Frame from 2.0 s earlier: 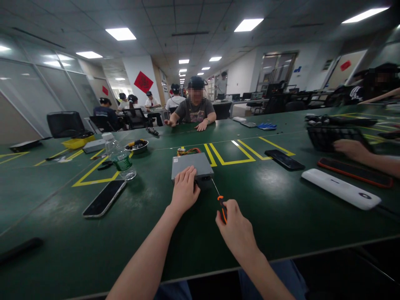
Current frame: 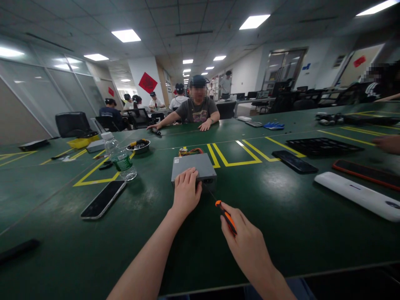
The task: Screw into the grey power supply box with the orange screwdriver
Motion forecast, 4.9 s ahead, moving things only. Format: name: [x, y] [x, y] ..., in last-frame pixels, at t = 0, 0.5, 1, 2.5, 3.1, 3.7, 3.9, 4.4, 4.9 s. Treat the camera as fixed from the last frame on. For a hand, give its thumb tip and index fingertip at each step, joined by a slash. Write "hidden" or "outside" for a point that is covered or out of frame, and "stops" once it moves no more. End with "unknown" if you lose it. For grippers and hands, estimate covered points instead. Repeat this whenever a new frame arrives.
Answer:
orange and black screwdriver: [222, 208] [216, 208] [217, 207] [215, 205] [214, 208] [212, 207] [212, 206] [217, 206] [215, 209]
right hand: [227, 219]/[221, 206] [220, 217]/[214, 206] [216, 211]/[219, 208] [222, 217]/[212, 208] [221, 217]/[211, 209] [225, 223]/[213, 207] [224, 222]/[207, 206] [217, 214]/[215, 205] [213, 213]/[214, 210]

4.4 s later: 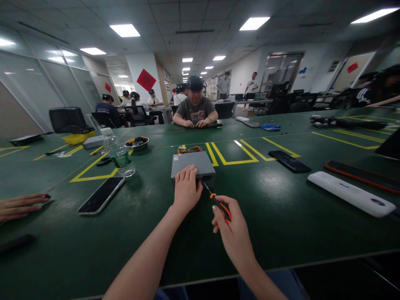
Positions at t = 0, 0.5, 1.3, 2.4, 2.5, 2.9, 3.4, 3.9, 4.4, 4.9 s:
orange and black screwdriver: [217, 202] [214, 205] [217, 207] [231, 200] [230, 200] [230, 199] [233, 194] [228, 199] [222, 201] [221, 202]
right hand: [217, 209]/[215, 200] [213, 208]/[213, 206] [221, 207]/[219, 213] [232, 207]/[228, 205] [231, 207]/[228, 205] [232, 206]/[227, 203] [234, 201]/[230, 196] [232, 216]/[225, 206] [233, 232]/[222, 217] [231, 234]/[218, 219]

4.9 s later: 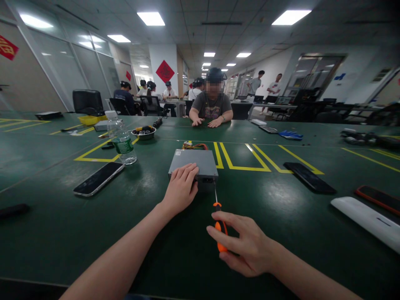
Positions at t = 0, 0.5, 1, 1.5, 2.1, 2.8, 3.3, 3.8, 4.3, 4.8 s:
orange and black screwdriver: [218, 212] [220, 212] [223, 211] [220, 213] [219, 211] [223, 213] [225, 211] [225, 219] [221, 220] [221, 212]
right hand: [223, 255]/[211, 232] [223, 254]/[223, 233] [218, 245]/[218, 238] [220, 246]/[221, 238] [220, 250]/[221, 237] [223, 242]/[220, 234] [228, 233]/[217, 219] [228, 233]/[221, 221] [216, 230]/[220, 219] [222, 218]/[224, 214]

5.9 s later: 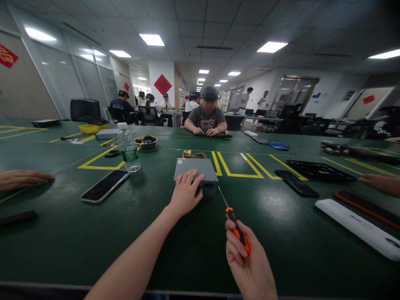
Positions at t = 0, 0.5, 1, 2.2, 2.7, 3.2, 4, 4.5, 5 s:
orange and black screwdriver: [232, 217] [212, 215] [212, 214] [214, 209] [206, 209] [210, 210] stops
left hand: [200, 189]/[204, 177] [200, 188]/[204, 177] [200, 188]/[204, 177] [202, 190]/[206, 181] [202, 190]/[207, 187] [200, 184]/[204, 174] [199, 184]/[203, 177] stops
right hand: [237, 221]/[233, 222] [215, 218]/[212, 217] [212, 217]/[211, 217] [212, 218]/[211, 210] [209, 243]/[200, 227] [216, 250]/[206, 231] [214, 248]/[211, 234] [216, 245]/[214, 234] [216, 245]/[211, 231]

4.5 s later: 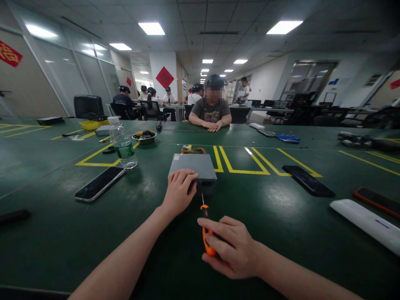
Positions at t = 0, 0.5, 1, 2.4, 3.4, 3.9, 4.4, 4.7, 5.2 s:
right hand: [208, 256]/[206, 244] [207, 257]/[202, 240] [208, 258]/[199, 240] [203, 254]/[202, 240] [207, 240]/[205, 231] [211, 231]/[204, 228] [207, 236]/[210, 225] [210, 232]/[206, 223] [210, 227]/[213, 221]

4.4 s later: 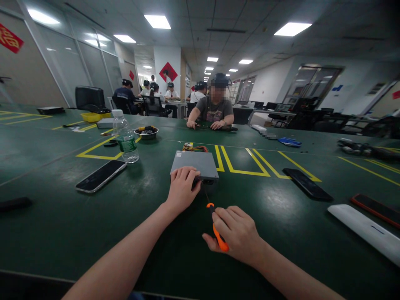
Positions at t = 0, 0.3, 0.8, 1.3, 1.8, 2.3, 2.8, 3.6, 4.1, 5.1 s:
orange and black screwdriver: [212, 212] [210, 213] [211, 214] [207, 212] [208, 210] [233, 215] [227, 214] [229, 214] [229, 213] [230, 217]
right hand: [208, 233]/[212, 222] [211, 228]/[207, 220] [211, 224]/[214, 219] [210, 206]/[206, 215] [211, 210]/[208, 210] [231, 222]/[231, 212] [228, 222]/[227, 213] [230, 223]/[227, 210] [232, 222]/[229, 209] [233, 230]/[230, 215]

